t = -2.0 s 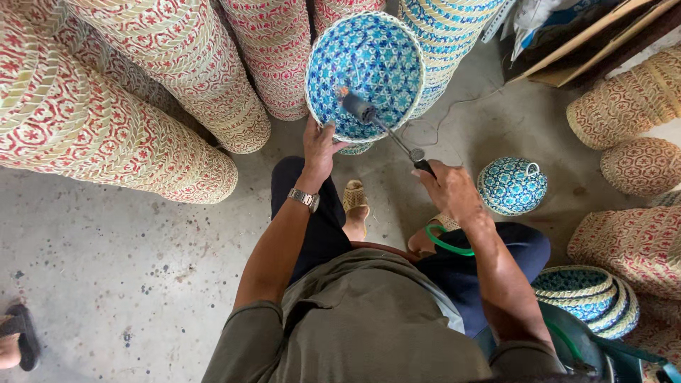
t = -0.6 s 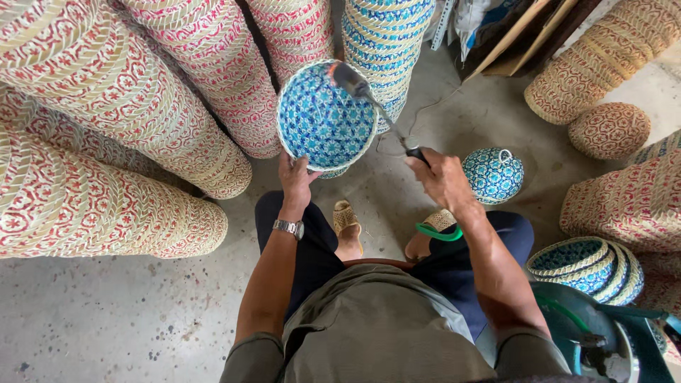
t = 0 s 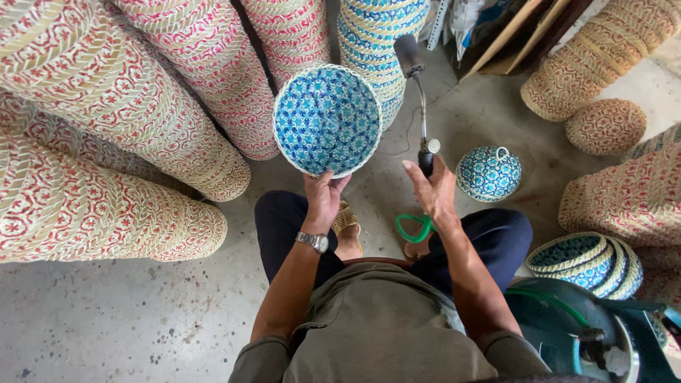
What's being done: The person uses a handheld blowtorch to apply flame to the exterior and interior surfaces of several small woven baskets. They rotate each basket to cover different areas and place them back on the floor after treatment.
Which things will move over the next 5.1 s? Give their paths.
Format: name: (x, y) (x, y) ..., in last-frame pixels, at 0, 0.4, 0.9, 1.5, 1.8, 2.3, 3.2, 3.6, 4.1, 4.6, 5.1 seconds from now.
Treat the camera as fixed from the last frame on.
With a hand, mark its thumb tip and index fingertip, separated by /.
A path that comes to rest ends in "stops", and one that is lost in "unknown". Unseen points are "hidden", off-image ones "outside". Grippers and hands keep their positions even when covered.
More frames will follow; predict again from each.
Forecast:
gas blowtorch with green hose: (422, 115) (441, 99) (411, 121) (376, 153) (388, 170) (385, 157) (432, 111) (432, 112) (407, 148) (395, 167) (401, 143)
blue patterned woven basket: (328, 120) (372, 164) (357, 155) (319, 119) (295, 114) (336, 131) (362, 162) (342, 147) (311, 139) (281, 111) (269, 118)
left hand: (332, 171)/(318, 154) (323, 162)/(301, 143) (316, 173)/(320, 163) (296, 160)/(281, 148) (282, 160)/(267, 150) (309, 164)/(296, 149) (320, 179)/(314, 166) (338, 184)/(337, 175) (281, 148)/(284, 142) (239, 142)/(246, 129) (299, 150)/(299, 144)
right hand: (407, 165)/(421, 174) (422, 154)/(439, 155) (428, 169)/(432, 178) (394, 191)/(405, 189) (414, 205)/(422, 203) (401, 191)/(411, 189) (412, 163)/(427, 170) (438, 155)/(439, 172) (444, 183)/(454, 203) (430, 190)/(443, 209) (432, 184)/(442, 191)

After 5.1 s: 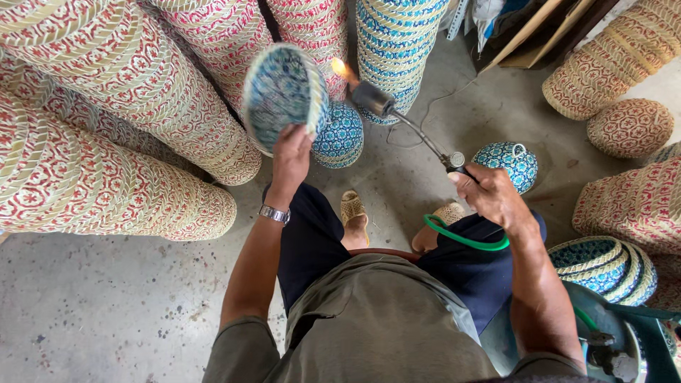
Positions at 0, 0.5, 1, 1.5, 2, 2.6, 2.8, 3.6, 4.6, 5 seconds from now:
gas blowtorch with green hose: (419, 134) (375, 138) (517, 96) (567, 100) (552, 97) (551, 96) (544, 102) (500, 107) (478, 130) (476, 132)
blue patterned woven basket: (284, 101) (352, 117) (310, 124) (312, 115) (308, 128) stops
nested stack of blue woven baskets: (594, 268) (594, 268) (594, 268) (594, 268) (594, 268) (594, 268) (594, 268) (594, 268) (568, 239) (498, 227)
blue patterned woven basket: (645, 279) (645, 279) (645, 279) (645, 279) (645, 279) (645, 279) (645, 279) (645, 279) (609, 283) (539, 261)
left hand: (313, 136)/(313, 130) (334, 180)/(342, 170) (282, 132)/(282, 125) (281, 122)/(285, 115) (279, 133)/(281, 133) (318, 130)/(290, 112) (374, 144)/(357, 131) (492, 136)/(487, 136) (464, 160)/(460, 159) (459, 160)/(459, 156)
right hand: (449, 178)/(459, 186) (406, 169)/(417, 167) (511, 142)/(500, 155) (551, 133)/(532, 143) (538, 126)/(521, 137) (528, 127)/(518, 129) (508, 135)/(510, 135) (563, 148)/(595, 143) (590, 254)/(632, 248) (524, 234)/(544, 228)

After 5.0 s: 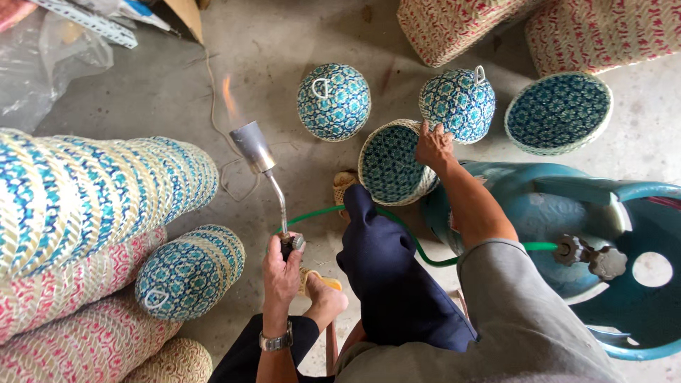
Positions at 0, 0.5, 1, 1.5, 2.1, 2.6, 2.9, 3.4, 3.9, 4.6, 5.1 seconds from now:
gas blowtorch with green hose: (277, 194) (266, 205) (261, 204) (238, 183) (322, 114) (372, 83) (375, 75) (289, 254) (260, 307) (280, 314) (274, 320)
blue patterned woven basket: (333, 101) (338, 105) (317, 136) (283, 162) (291, 157) (298, 177) (244, 218) (243, 346) outside (312, 376) (303, 373)
nested stack of blue woven baskets: (397, 162) (408, 177) stops
left hand: (299, 245)/(295, 237) (290, 259)/(284, 252) (288, 254)/(281, 249) (281, 234)/(270, 226) (299, 180)/(292, 160) (294, 192)/(287, 173) (230, 259)/(211, 246) outside/(211, 379) outside (307, 376)/(287, 367) (302, 371)/(282, 365)
right hand: (420, 152)/(427, 124) (333, 129)/(326, 96) (303, 143)/(293, 133) (286, 239)/(269, 225) (324, 174)/(319, 168) (360, 146)/(357, 139) (366, 154)/(363, 142) (308, 319)/(298, 301) (304, 354)/(291, 339) (313, 361)/(306, 349) (308, 367)/(302, 355)

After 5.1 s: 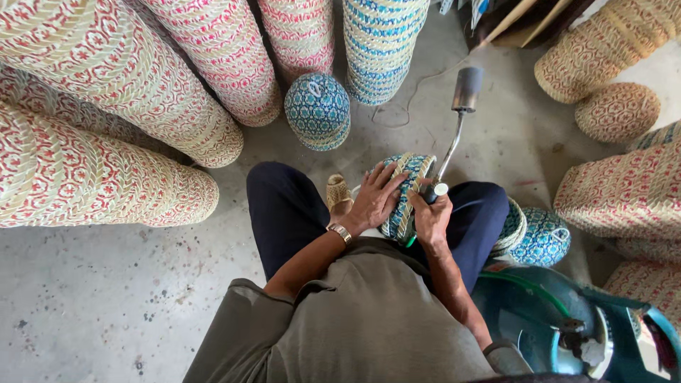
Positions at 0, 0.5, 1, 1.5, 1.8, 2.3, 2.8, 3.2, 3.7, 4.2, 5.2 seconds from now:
gas blowtorch with green hose: (453, 144) (450, 143) (526, 147) (502, 121) (457, 120) (393, 154) (398, 132) (407, 133) (400, 141) (392, 151) (451, 104)
blue patterned woven basket: (397, 196) (398, 187) (377, 191) (328, 132) (305, 111) (293, 90) (309, 97) (327, 108) (345, 112) (337, 106) (382, 165)
blue patterned woven basket: (419, 194) (430, 184) (457, 169) (439, 169) (361, 172) (361, 172) (361, 172) (361, 172) (361, 172) (361, 172) hidden
left hand: (396, 195)/(405, 174) (396, 188)/(393, 163) (350, 189)/(350, 177) (312, 171)/(304, 158) (304, 154)/(297, 142) (293, 140)/(281, 127) (292, 142)/(277, 123) (299, 141)/(290, 124) (314, 143)/(310, 129) (312, 142)/(300, 124) (336, 151)/(321, 127)
right hand: (411, 193)/(419, 184) (410, 191)/(418, 182) (461, 177)/(470, 170) (452, 169)/(462, 162) (435, 169)/(446, 170) (407, 195)/(418, 190) (415, 182)/(431, 185) (420, 178)/(436, 180) (407, 181)/(424, 182) (406, 186)/(422, 184) (431, 161)/(448, 159)

